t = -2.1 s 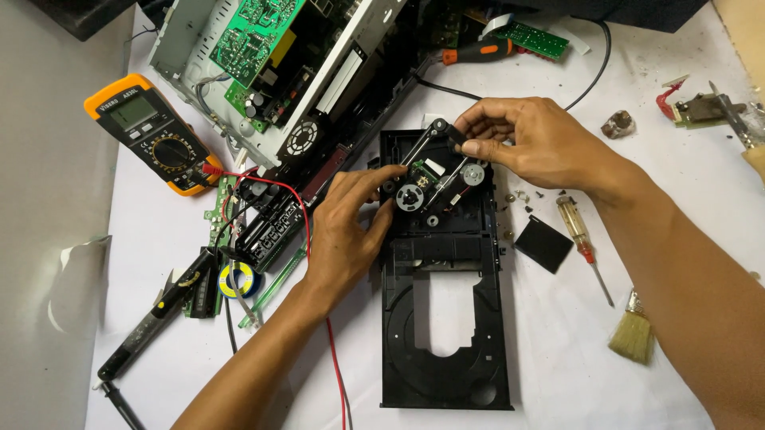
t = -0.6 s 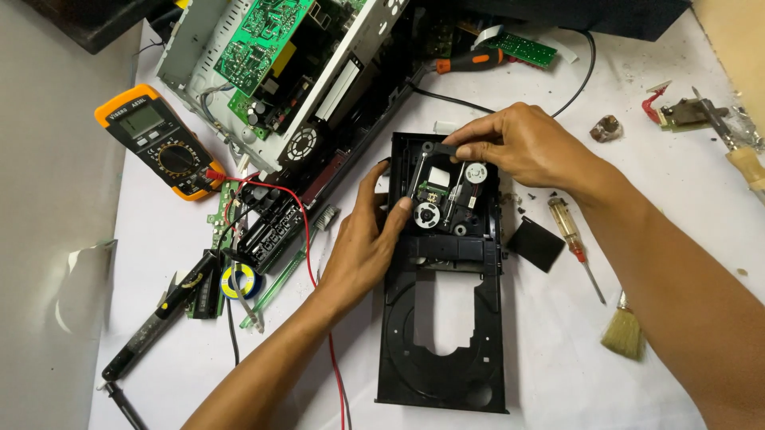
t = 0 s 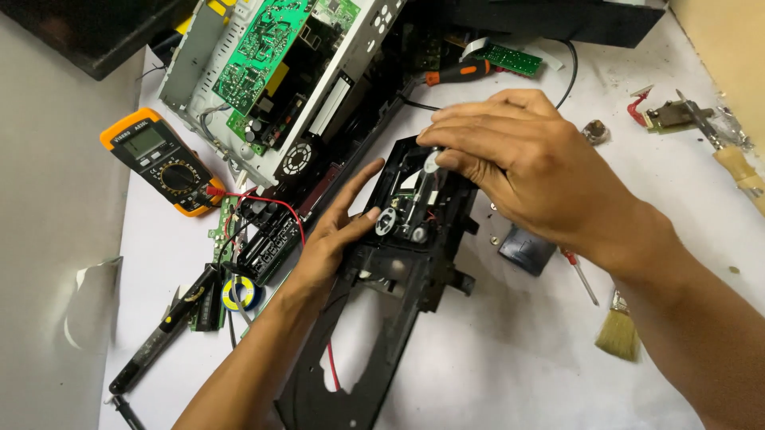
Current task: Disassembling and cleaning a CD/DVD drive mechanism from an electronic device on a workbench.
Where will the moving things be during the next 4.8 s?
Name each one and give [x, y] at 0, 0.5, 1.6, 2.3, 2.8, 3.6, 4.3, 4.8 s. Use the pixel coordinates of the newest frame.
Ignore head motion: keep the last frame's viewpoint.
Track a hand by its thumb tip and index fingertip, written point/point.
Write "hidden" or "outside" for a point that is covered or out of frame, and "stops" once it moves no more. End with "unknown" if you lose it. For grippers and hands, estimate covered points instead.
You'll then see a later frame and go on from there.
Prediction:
black plastic disc drive tray frame: [382, 281] [344, 258] [357, 290] [376, 326] [376, 332] [437, 333] stops
optical pickup assembly with spindle motor: [412, 201] [408, 192] [389, 208] [419, 265] [422, 266] [467, 257] [489, 269] [480, 274]
left hand: [378, 212]/[383, 161] [369, 225]/[386, 169] [350, 220]/[373, 173] [386, 260]/[417, 226] [381, 255]/[403, 206] [395, 282]/[395, 201] [406, 300]/[404, 206] [408, 294]/[396, 201]
right hand: [439, 165]/[419, 141] [455, 169]/[433, 106] [517, 194]/[474, 165] [460, 267]/[453, 227] [431, 238]/[437, 216] [462, 223]/[444, 195] [484, 227]/[463, 197] [471, 235]/[450, 209]

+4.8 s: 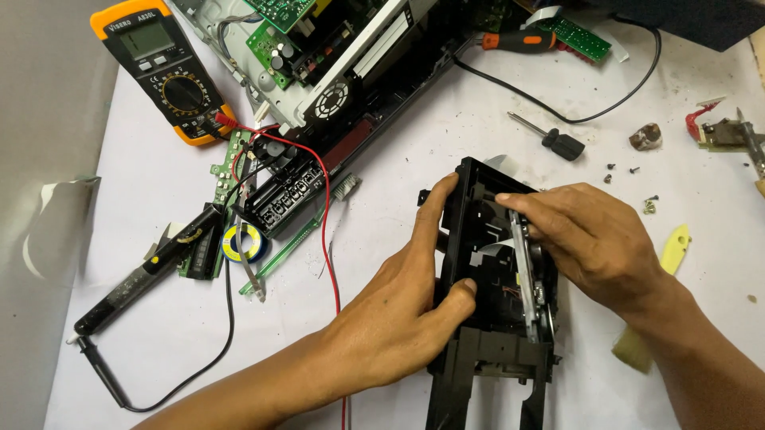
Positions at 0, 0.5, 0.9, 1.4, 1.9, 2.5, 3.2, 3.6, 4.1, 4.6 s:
black plastic disc drive tray frame: [496, 334] [478, 324] [474, 311] [465, 312] [446, 298] [443, 299] [447, 301] stops
optical pickup assembly with spindle motor: [531, 270] [541, 269] [529, 260] [500, 260] [471, 239] [463, 234] [469, 236] stops
left hand: [465, 283]/[455, 174] [503, 308]/[451, 173] [472, 268]/[458, 173] [461, 275]/[455, 174] [435, 217]/[437, 206] [438, 225]/[432, 231] stops
right hand: [527, 227]/[511, 194] [524, 221]/[537, 197] [521, 219]/[529, 195] [515, 223]/[499, 193] [473, 207]/[474, 173] [477, 216]/[462, 206] [466, 223]/[459, 213] [466, 216]/[459, 204] [489, 224]/[469, 216] [497, 215]/[453, 209]

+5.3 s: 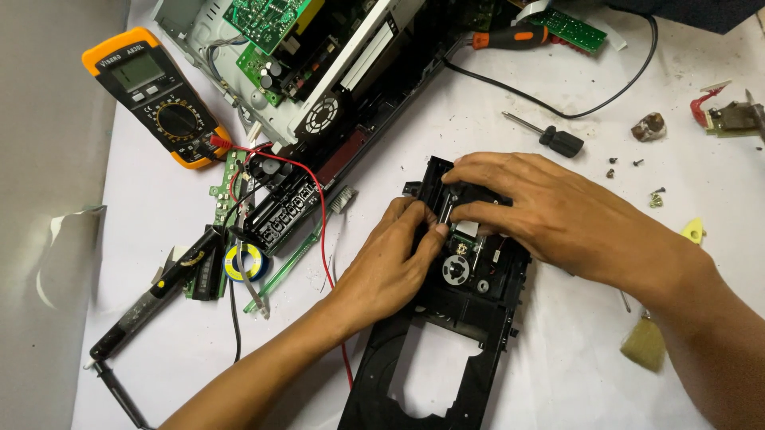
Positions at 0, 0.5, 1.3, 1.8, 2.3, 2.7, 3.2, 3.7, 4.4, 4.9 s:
left hand: [442, 226]/[434, 239] [441, 217]/[435, 247] [421, 239]/[427, 211] [427, 230]/[413, 210] [448, 226]/[435, 203] [456, 217]/[437, 195] [456, 219]/[441, 196] [457, 215]/[444, 195] [442, 212]/[446, 198] [443, 217]/[444, 199]
right hand: [502, 218]/[459, 215] [501, 235]/[485, 194] [468, 206]/[436, 191] [461, 206]/[432, 181] [460, 212]/[444, 177] [469, 208]/[456, 170] [473, 220]/[467, 176] [477, 221]/[464, 170] [493, 219]/[448, 216] [459, 220]/[460, 215]

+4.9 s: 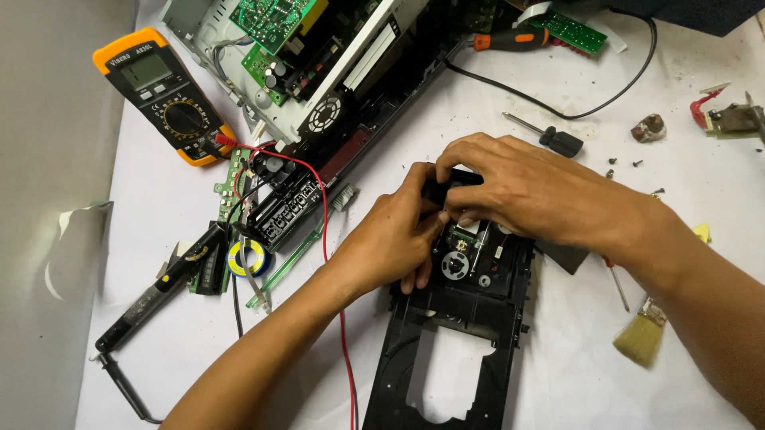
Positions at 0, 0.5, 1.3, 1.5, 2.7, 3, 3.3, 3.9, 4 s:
optical pickup assembly with spindle motor: [469, 234] [468, 234] [470, 234] [468, 235] [473, 241] [470, 240] [471, 242] [472, 250] [472, 250]
left hand: [444, 217]/[446, 199] [444, 216]/[443, 203] [449, 220]/[449, 205] [464, 237]/[451, 200] [463, 255]/[461, 192] [463, 251]/[461, 188] [468, 240]/[460, 180] [477, 225]/[448, 171] [477, 227]/[449, 178]
right hand: [460, 220]/[461, 215] [479, 204]/[458, 213] [491, 200]/[454, 212] [495, 206]/[460, 214] [493, 256]/[487, 189] [488, 252]/[480, 189] [489, 249]/[475, 192] [478, 248]/[478, 197] [474, 247]/[478, 196]

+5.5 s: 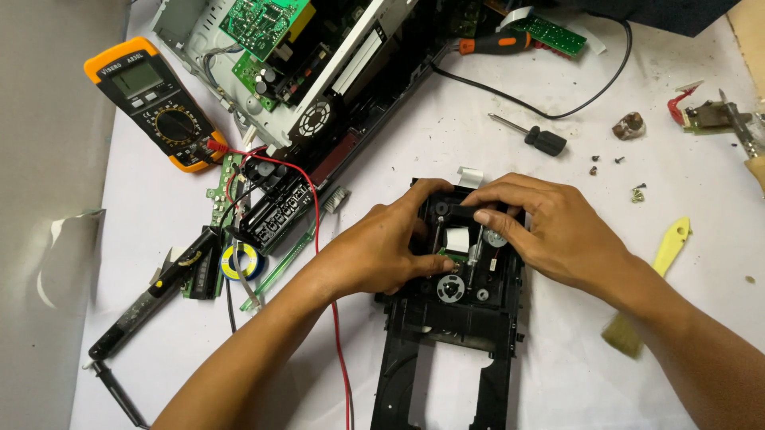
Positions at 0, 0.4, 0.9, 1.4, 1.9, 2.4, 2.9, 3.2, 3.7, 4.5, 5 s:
left hand: [453, 268]/[453, 197] [454, 256]/[454, 195] [455, 241]/[453, 198] [456, 239]/[451, 205] [455, 242]/[458, 204] [443, 222]/[452, 208] [401, 273]/[455, 225] [415, 266]/[451, 223] [434, 266]/[456, 218] [442, 276]/[439, 201] [447, 268]/[437, 204]
right hand: [477, 215]/[463, 207] [478, 216]/[461, 206] [479, 216]/[463, 207] [476, 226]/[463, 200] [477, 224]/[463, 203] [478, 215]/[456, 204] [479, 211]/[463, 202] [479, 213]/[457, 202] [494, 242]/[470, 207] [460, 307]/[475, 269] [462, 305]/[473, 270]

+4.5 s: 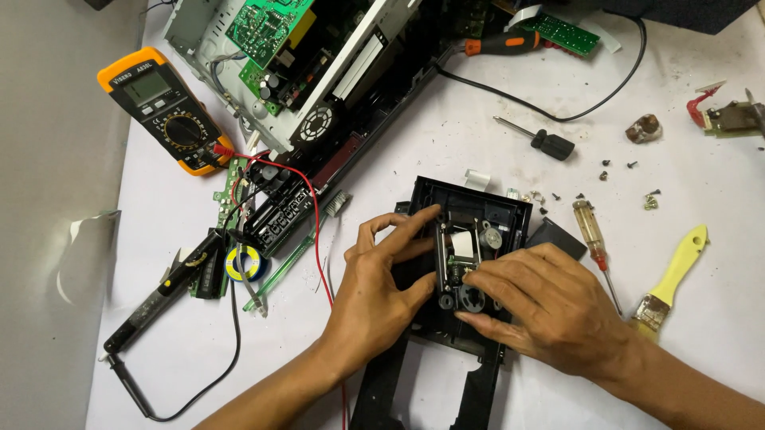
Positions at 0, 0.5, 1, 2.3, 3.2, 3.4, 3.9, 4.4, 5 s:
left hand: [437, 282]/[435, 207] [441, 274]/[433, 210] [436, 277]/[421, 200] [447, 275]/[425, 205] [446, 275]/[432, 210] [444, 276]/[432, 208] [434, 262]/[433, 212] [434, 263]/[431, 212] [436, 261]/[423, 210]
right hand: [454, 314]/[469, 276] [457, 312]/[468, 277] [456, 311]/[467, 279] [500, 270]/[494, 253] [483, 235]/[445, 238] [459, 242]/[449, 236] [468, 245]/[461, 249] [455, 243]/[450, 240] [452, 233]/[427, 241]

